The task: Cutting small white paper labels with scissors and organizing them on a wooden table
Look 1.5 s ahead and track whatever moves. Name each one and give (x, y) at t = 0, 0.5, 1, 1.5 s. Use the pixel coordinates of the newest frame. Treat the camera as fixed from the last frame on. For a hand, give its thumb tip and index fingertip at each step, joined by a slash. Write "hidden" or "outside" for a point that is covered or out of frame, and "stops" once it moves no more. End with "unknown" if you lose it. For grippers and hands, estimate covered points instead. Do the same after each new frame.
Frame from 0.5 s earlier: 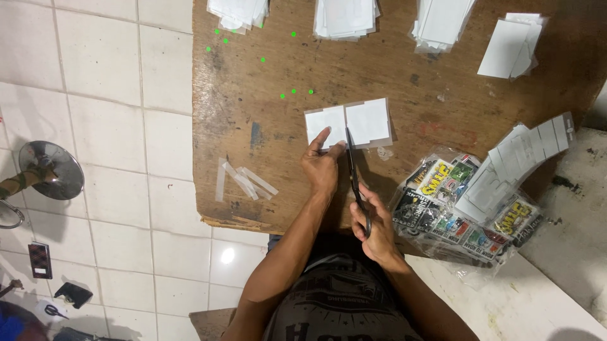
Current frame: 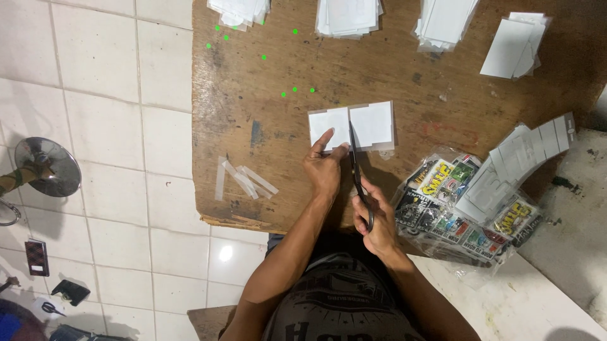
black scissors: (358, 176) (358, 169) (400, 160) (440, 139)
white label in clear plastic: (328, 127) (330, 130) (307, 127) outside
left hand: (346, 147)/(330, 131) (350, 151)/(333, 134) (317, 149)/(313, 134) (245, 9)/outside
right hand: (356, 197)/(360, 180) (355, 189)/(360, 171) (383, 177)/(404, 159) (376, 157)/(397, 139)

